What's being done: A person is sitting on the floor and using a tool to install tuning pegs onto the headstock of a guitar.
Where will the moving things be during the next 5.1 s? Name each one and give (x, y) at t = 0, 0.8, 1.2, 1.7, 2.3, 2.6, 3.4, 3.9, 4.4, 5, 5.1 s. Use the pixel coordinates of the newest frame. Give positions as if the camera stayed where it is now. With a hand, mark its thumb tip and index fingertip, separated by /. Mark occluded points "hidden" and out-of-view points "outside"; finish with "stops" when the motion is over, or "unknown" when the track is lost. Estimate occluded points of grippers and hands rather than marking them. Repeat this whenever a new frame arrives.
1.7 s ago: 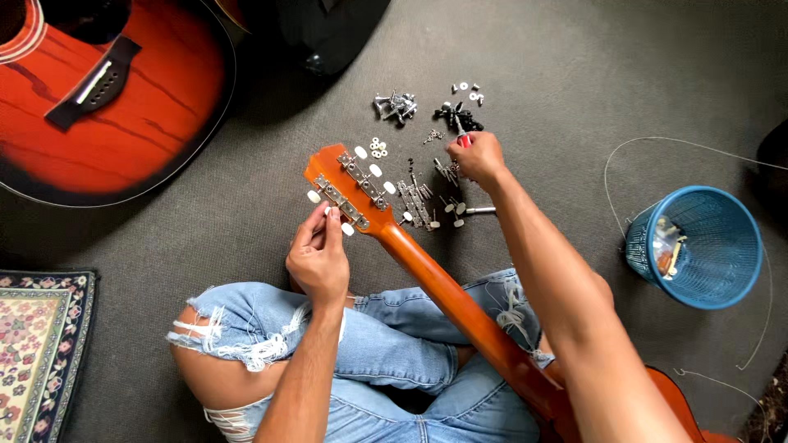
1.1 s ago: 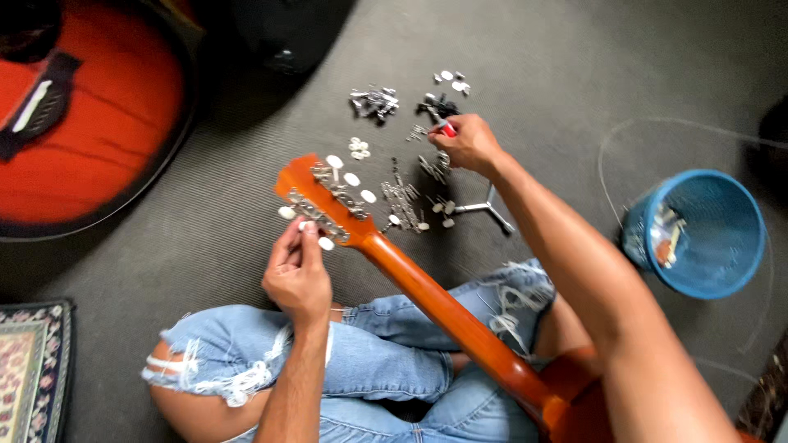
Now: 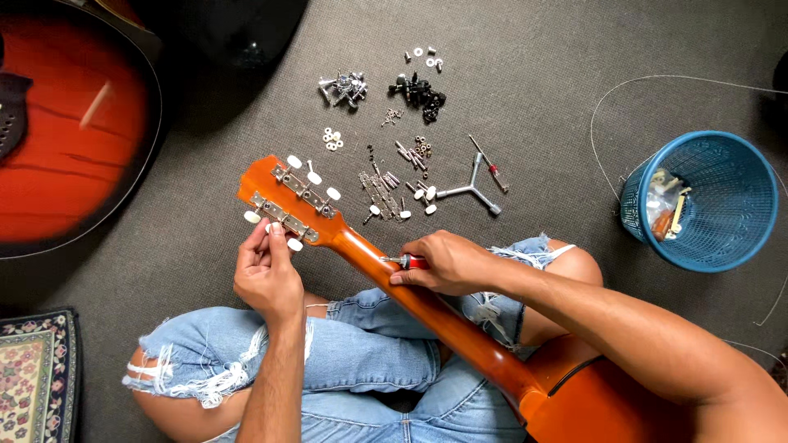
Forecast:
orange acoustic guitar: (440, 317) (434, 314) (432, 312) (412, 303) (413, 310) (412, 315) (414, 315) (415, 314) stops
screwdriver with stars-and-stripes handle: (414, 262) (444, 140) (431, 155) (424, 161) (370, 197) (298, 221) (289, 216) (288, 209) (298, 211) (318, 213) (331, 212)
left hand: (276, 229)/(264, 223) (273, 228)/(263, 222) (274, 228)/(264, 222) (273, 228)/(262, 223) (273, 228)/(263, 222) (271, 230)/(260, 223) (282, 221)/(271, 207) (272, 228)/(263, 214) (287, 223)/(267, 213) stops
right hand: (397, 281)/(409, 275) (439, 157)/(443, 159) (425, 175)/(431, 173) (423, 170)/(428, 168) (361, 207)/(347, 198) (301, 230)/(287, 215) (299, 202)/(289, 206) (298, 202)/(289, 203) (307, 216)/(290, 203) (304, 216)/(286, 206) (308, 221)/(300, 208)

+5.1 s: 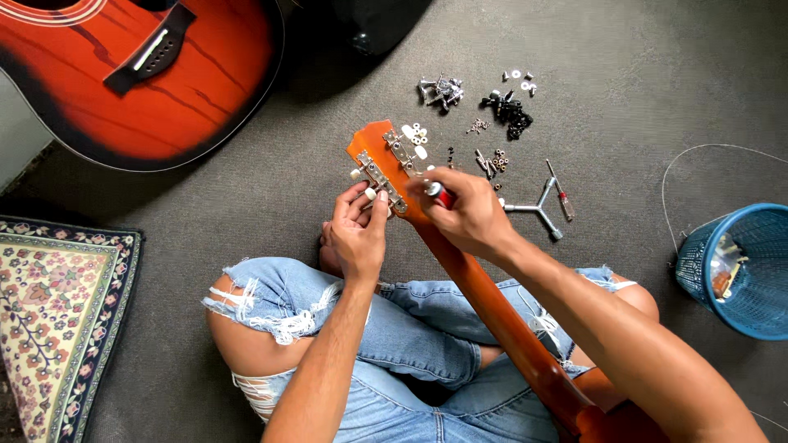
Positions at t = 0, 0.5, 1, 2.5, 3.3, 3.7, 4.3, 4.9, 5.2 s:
screwdriver with stars-and-stripes handle: (440, 193) (463, 203) (524, 220) (491, 237) (468, 236) stops
small metal tuning post: hidden (424, 205) (471, 203) (446, 225) (372, 197) (344, 187) hidden hidden hidden
left hand: (386, 197)/(367, 184) (387, 197)/(368, 186) (384, 198)/(371, 189) (444, 233)/(441, 221) (350, 209)/(347, 198) (338, 199)/(336, 191) (364, 196)/(360, 186) (372, 198)/(368, 188) (372, 198)/(367, 188)
right hand: (416, 196)/(412, 183) (423, 214)/(430, 193) (480, 208)/(474, 195) (452, 229)/(450, 219) (449, 256)/(461, 245) stops

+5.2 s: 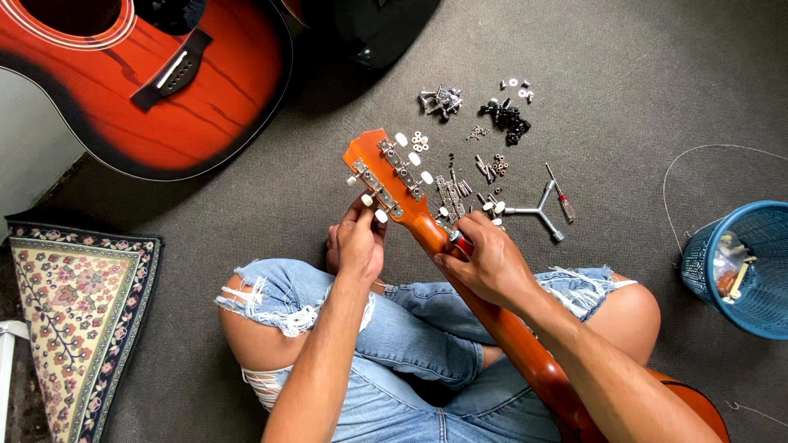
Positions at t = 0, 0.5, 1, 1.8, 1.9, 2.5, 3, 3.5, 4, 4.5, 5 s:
orange acoustic guitar: (495, 316) (494, 317) (493, 315) (477, 309) (475, 309) (479, 313) stops

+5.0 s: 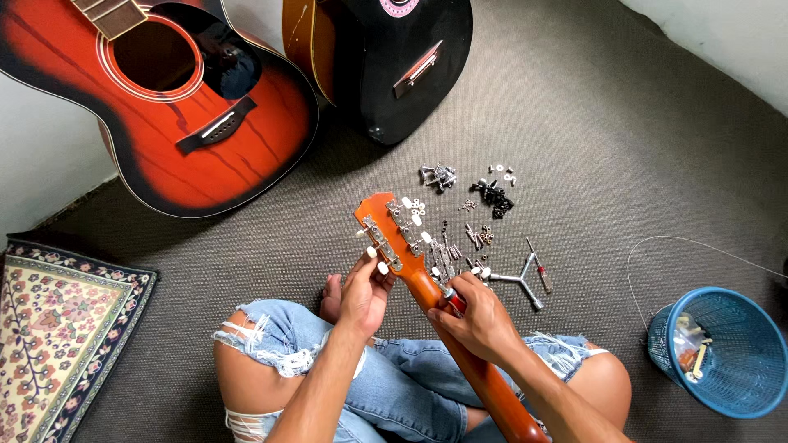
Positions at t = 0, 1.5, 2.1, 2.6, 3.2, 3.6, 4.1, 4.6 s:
orange acoustic guitar: (473, 364) (466, 352) stops
screwdriver with stars-and-stripes handle: (454, 299) (459, 291) (404, 240) (410, 236) (410, 236) (407, 244) (408, 241) (420, 257)
left hand: (376, 259)/(377, 251) (385, 251)/(385, 246) (385, 249)/(388, 242) (380, 243)/(390, 241) (386, 238)/(391, 238) (386, 238)/(392, 239) (385, 241)/(391, 243) (387, 239)/(394, 246)
right hand: (438, 312)/(447, 306) (449, 300)/(456, 292) (391, 245)/(398, 231) (393, 242)/(401, 235) (398, 243)/(405, 231) (399, 246)/(401, 236) (398, 246)/(402, 228) (409, 261)/(414, 244)

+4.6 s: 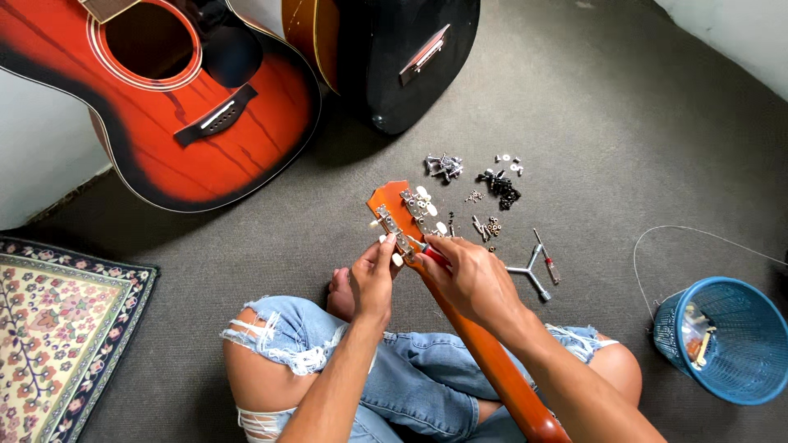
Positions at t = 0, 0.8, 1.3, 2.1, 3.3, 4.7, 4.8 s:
screwdriver with stars-and-stripes handle: (432, 253) (426, 253) (425, 252) (428, 252) (504, 228) (474, 224) (449, 236)
right hand: (421, 258)/(425, 240) (415, 258)/(419, 240) (415, 254)/(417, 240) (416, 255)/(423, 241) (501, 244)/(500, 242) (452, 229)/(454, 220) (433, 243)/(428, 233)

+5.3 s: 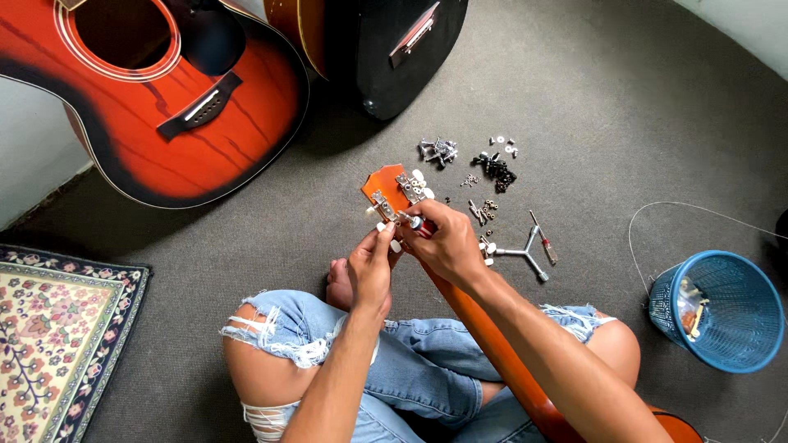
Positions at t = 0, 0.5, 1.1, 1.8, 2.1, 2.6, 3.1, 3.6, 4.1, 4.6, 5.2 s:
screwdriver with stars-and-stripes handle: (421, 225) (422, 228) (419, 231) (420, 230) (419, 232) (421, 233) (419, 233) (420, 232) (420, 230) (421, 229) (450, 204)
right hand: (406, 227)/(406, 219) (405, 230)/(403, 226) (404, 232)/(402, 223) (402, 228)/(405, 220) (399, 231)/(407, 223) (404, 233)/(404, 224) (402, 234)/(404, 225) (406, 231)/(405, 224) (409, 232)/(406, 224) (408, 230)/(408, 223) (436, 210)/(432, 205)

